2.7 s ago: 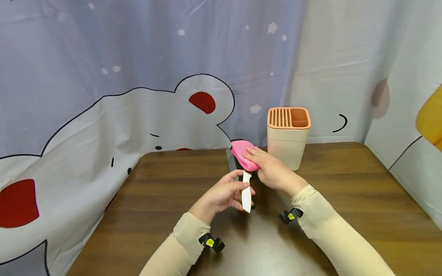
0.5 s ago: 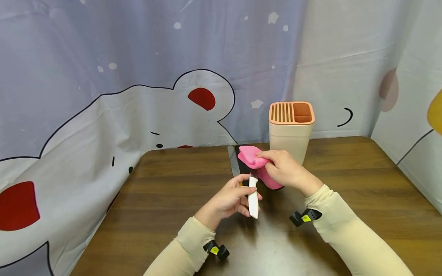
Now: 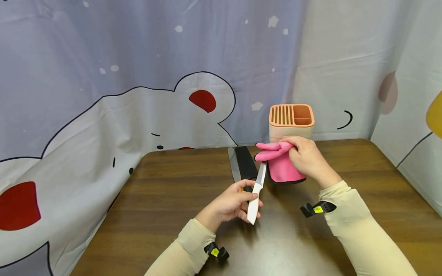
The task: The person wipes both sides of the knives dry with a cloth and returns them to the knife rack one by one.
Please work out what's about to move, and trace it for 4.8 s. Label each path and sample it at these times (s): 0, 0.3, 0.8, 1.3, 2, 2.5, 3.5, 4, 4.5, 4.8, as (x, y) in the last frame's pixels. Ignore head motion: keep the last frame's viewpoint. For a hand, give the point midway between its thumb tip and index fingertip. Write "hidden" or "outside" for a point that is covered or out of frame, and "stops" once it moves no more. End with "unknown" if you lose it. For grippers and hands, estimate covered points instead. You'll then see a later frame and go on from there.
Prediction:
small white-handled knife: (257, 189) (252, 185) (248, 182) (256, 188) (255, 186) (255, 187) (256, 185) (253, 183) (256, 187) (257, 187)
pink cloth with black trim: (280, 161) (280, 162) (275, 166) (255, 163) (258, 167) (266, 166) (260, 158) (256, 163) (265, 158) (276, 146)
left hand: (258, 189) (255, 185) (251, 181) (259, 187) (257, 184) (257, 185) (258, 184) (257, 183) (259, 186) (260, 188)
right hand: (279, 145) (285, 154) (278, 159) (250, 158) (256, 163) (265, 162) (259, 158) (256, 162) (267, 152) (281, 141)

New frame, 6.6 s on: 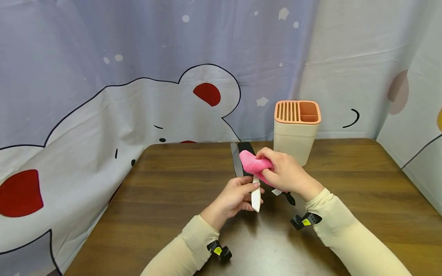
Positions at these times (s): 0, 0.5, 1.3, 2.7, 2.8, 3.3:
small white-handled knife: (256, 180) (258, 182) (258, 183) (262, 184) (262, 186) (263, 187)
pink cloth with black trim: (258, 166) (272, 157) (265, 171) (272, 155) (277, 149) (281, 144)
right hand: (259, 163) (274, 150) (262, 164) (275, 148) (281, 143) (287, 139)

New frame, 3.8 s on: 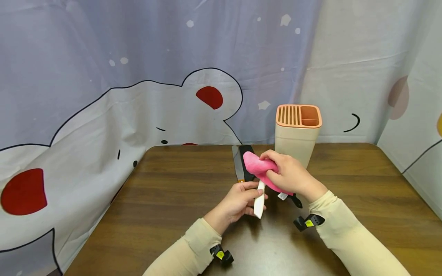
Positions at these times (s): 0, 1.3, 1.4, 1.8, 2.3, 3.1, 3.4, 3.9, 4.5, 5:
small white-handled knife: (261, 186) (249, 174) (250, 174) (247, 170) (243, 166) (246, 169) (245, 167) (246, 168) (247, 170) (243, 167)
pink cloth with black trim: (264, 169) (256, 167) (256, 167) (257, 172) (260, 182) (256, 175) (255, 181) (265, 188) (253, 176) (252, 182)
left hand: (263, 188) (249, 171) (250, 171) (247, 169) (243, 167) (247, 169) (246, 169) (244, 167) (248, 170) (245, 169)
right hand: (263, 164) (255, 160) (253, 161) (254, 167) (258, 177) (254, 170) (253, 177) (260, 180) (251, 170) (250, 176)

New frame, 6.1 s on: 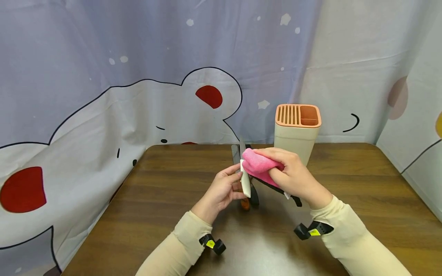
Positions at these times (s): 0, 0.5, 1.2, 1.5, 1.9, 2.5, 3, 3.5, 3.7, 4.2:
pink cloth with black trim: (262, 167) (250, 178) (261, 194) (268, 171) (257, 172) (260, 188) (265, 176) (257, 176) (256, 179) (258, 190)
right hand: (261, 160) (246, 172) (254, 184) (265, 161) (256, 164) (255, 181) (262, 167) (255, 168) (254, 171) (254, 183)

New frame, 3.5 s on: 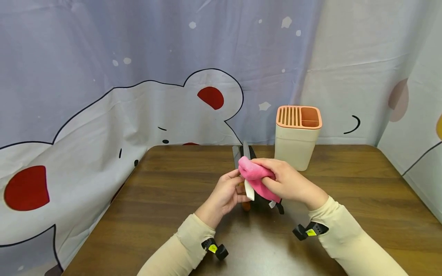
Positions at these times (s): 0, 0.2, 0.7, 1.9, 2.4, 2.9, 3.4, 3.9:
small white-handled knife: (248, 171) (246, 170) (241, 168) (237, 169) (238, 171) (248, 175) (261, 184) (260, 181)
pink cloth with black trim: (258, 176) (257, 180) (259, 191) (271, 182) (273, 179) (279, 162) (269, 162) (270, 159)
left hand: (248, 171) (247, 172) (242, 169) (240, 170) (245, 173) (254, 180) (265, 192) (264, 189)
right hand: (256, 168) (255, 172) (255, 183) (267, 173) (270, 169) (278, 151) (266, 153) (270, 154)

